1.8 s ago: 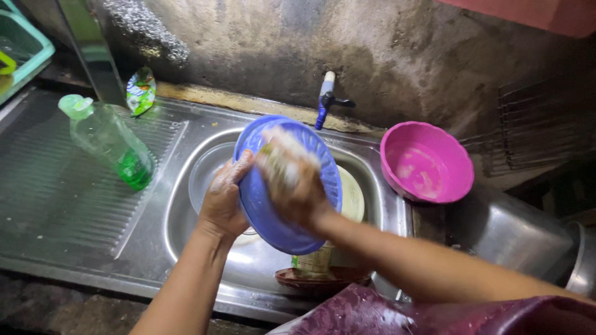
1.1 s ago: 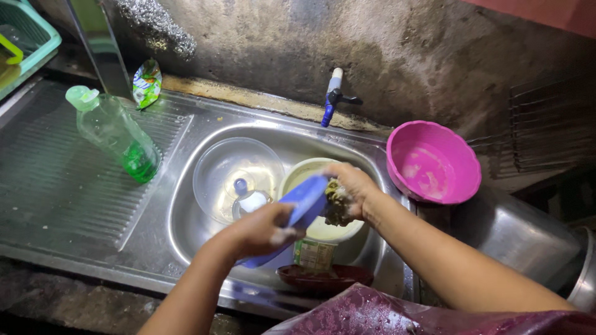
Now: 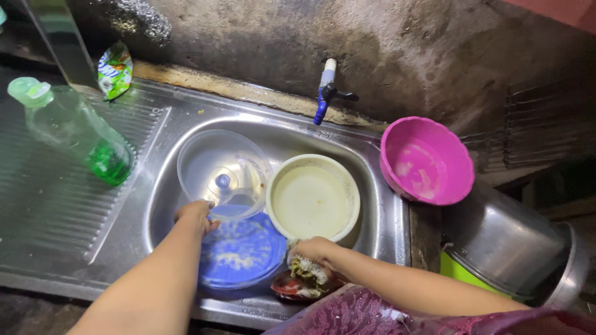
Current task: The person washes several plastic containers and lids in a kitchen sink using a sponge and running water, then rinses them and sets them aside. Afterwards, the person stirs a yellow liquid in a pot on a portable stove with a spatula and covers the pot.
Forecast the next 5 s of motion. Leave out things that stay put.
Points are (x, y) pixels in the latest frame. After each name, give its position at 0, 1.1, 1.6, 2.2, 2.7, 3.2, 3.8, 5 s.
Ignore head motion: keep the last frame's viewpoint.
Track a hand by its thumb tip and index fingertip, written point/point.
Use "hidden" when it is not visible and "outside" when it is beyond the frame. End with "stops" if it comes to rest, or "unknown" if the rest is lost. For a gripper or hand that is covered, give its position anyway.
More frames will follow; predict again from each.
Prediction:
blue plastic plate: (238, 251) (231, 280) stops
clear domed lid with blue knob: (223, 177) (280, 180) (322, 190) (296, 163) (290, 173) (278, 164) (277, 134) (275, 200)
soapy yellow-green sponge: (306, 269) (287, 146) (273, 155) (292, 154) (295, 174) (327, 169) (289, 172) (312, 176)
left hand: (212, 202)/(204, 208) (205, 180)/(219, 174) (244, 167)/(249, 164) (230, 146)/(224, 127) (222, 165)/(219, 149) (221, 154)/(215, 146) (245, 174)/(225, 148) (248, 208)/(243, 193)
right hand: (291, 259)/(295, 260) (286, 160)/(292, 140) (274, 167)/(274, 155) (307, 167)/(294, 148) (297, 194)/(285, 168) (323, 210)/(312, 206) (290, 196)/(282, 195) (322, 209)/(304, 179)

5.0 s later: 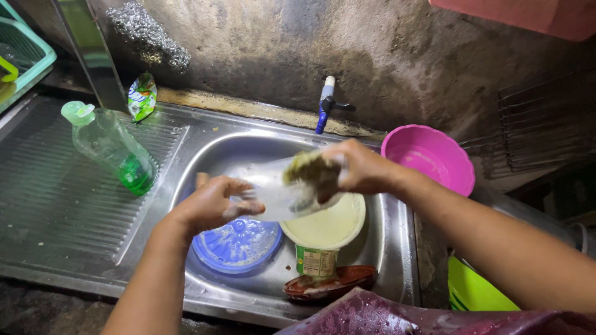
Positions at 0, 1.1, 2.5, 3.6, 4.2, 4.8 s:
clear domed lid with blue knob: (277, 189) (299, 195) (305, 201) (304, 214) (287, 203) (306, 166)
soapy yellow-green sponge: (310, 171) (294, 144) (328, 130) (279, 157) (417, 151) hidden
left hand: (256, 205)/(253, 194) (263, 161)/(271, 174) (257, 159)/(261, 173) (253, 165)/(259, 174) (286, 178)/(285, 179) (307, 196)/(317, 197)
right hand: (320, 200)/(304, 174) (300, 133)/(295, 129) (330, 118)/(328, 126) (279, 144)/(272, 143) (430, 135)/(416, 134) (337, 106)/(339, 107)

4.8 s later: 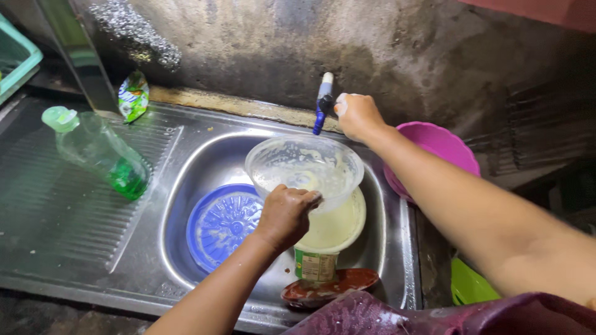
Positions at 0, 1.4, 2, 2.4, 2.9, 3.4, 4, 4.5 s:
clear domed lid with blue knob: (304, 173) (303, 171) (307, 170) (314, 166) (296, 159) (296, 160) (331, 179) (278, 177)
left hand: (305, 205)/(317, 205) (306, 203)/(319, 199) (310, 203)/(324, 196) (292, 174)/(266, 159) (262, 179)/(260, 165) (258, 179)/(255, 163) (288, 189)/(285, 173) (253, 154)/(260, 159)
right hand: (337, 105)/(340, 107) (349, 159)/(348, 154) (362, 162)/(364, 169) (356, 174)/(353, 162) (341, 143)/(350, 129) (350, 119)/(345, 111) (303, 185)/(298, 164) (281, 186)/(274, 189)

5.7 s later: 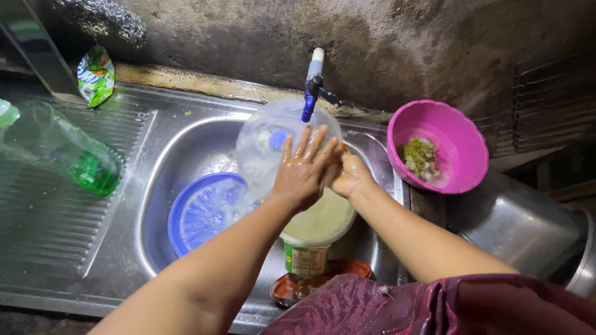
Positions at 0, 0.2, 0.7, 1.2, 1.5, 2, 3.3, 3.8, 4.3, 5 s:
clear domed lid with blue knob: (286, 149) (304, 151) (312, 184) (285, 188) (292, 144) (285, 163) (276, 163) (312, 173) (330, 182) (325, 187)
left hand: (328, 166)/(329, 136) (318, 164)/(306, 136) (272, 133)/(273, 146) (335, 162)/(327, 152) (319, 183)/(334, 155) (217, 140)/(227, 152) (230, 174)/(220, 143) (263, 180)/(269, 166) (268, 190)/(275, 162) (278, 185)/(286, 184)
right hand: (339, 146)/(332, 144) (358, 148)/(351, 146) (369, 168)/(361, 166) (332, 155)/(327, 155) (341, 146)/(336, 147) (334, 162)/(325, 163) (330, 141)/(321, 133) (337, 143)/(328, 140) (303, 159)/(295, 153) (360, 145)/(357, 143)

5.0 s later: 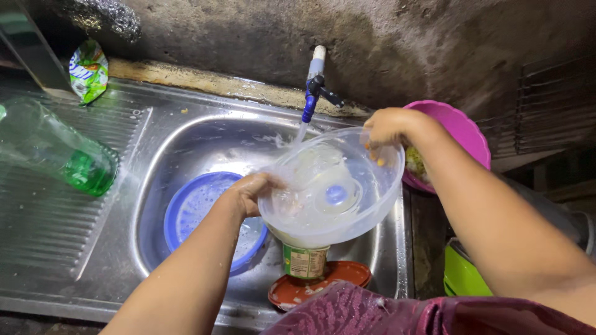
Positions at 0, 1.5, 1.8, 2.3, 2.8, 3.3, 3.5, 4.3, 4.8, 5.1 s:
clear domed lid with blue knob: (332, 186) (288, 115) (267, 125) (294, 159) (304, 173) (300, 169) (328, 175) (321, 174) (312, 180) (275, 193)
left hand: (283, 184)/(291, 182) (272, 169)/(288, 170) (270, 164)/(292, 164) (214, 165)/(245, 170) (260, 184)/(255, 172) (245, 160)/(253, 164) (267, 163)/(271, 168) (262, 165)/(270, 165) (253, 173)/(267, 177) (160, 166)/(160, 176)
right hand: (368, 144)/(365, 141) (278, 131)/(272, 121) (275, 132)/(265, 122) (344, 163)/(339, 161) (333, 165)/(334, 149) (318, 197)/(315, 194) (312, 153)/(309, 145) (285, 188)/(276, 173) (355, 166)/(350, 153) (320, 178)/(314, 159)

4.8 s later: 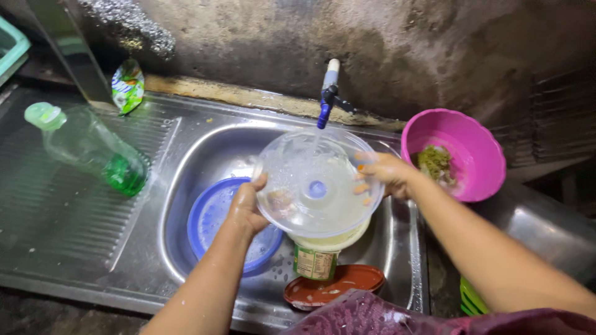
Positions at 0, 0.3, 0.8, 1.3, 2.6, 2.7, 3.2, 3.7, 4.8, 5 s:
clear domed lid with blue knob: (319, 183) (284, 195) (195, 210) (215, 198) (315, 170) (314, 170) (336, 162) (329, 166) (318, 188) (338, 197)
green dish soap bottle: (88, 149) (88, 149) (98, 115) (104, 105) stops
left hand: (263, 177)/(276, 181) (179, 170)/(178, 181) (116, 149)/(119, 155) (169, 185)/(180, 185) (270, 190)/(262, 174) (272, 192)/(261, 172) (295, 180)/(281, 156) (283, 182)/(270, 155) (251, 164)/(254, 163) (266, 145)/(261, 132)
right hand: (359, 170)/(355, 159) (326, 180)/(320, 164) (230, 158)/(245, 160) (232, 151)/(246, 152) (359, 158)/(360, 161) (358, 159)/(360, 155) (300, 163)/(303, 147) (298, 173)/(297, 157) (377, 173)/(369, 163) (403, 163)/(387, 155)

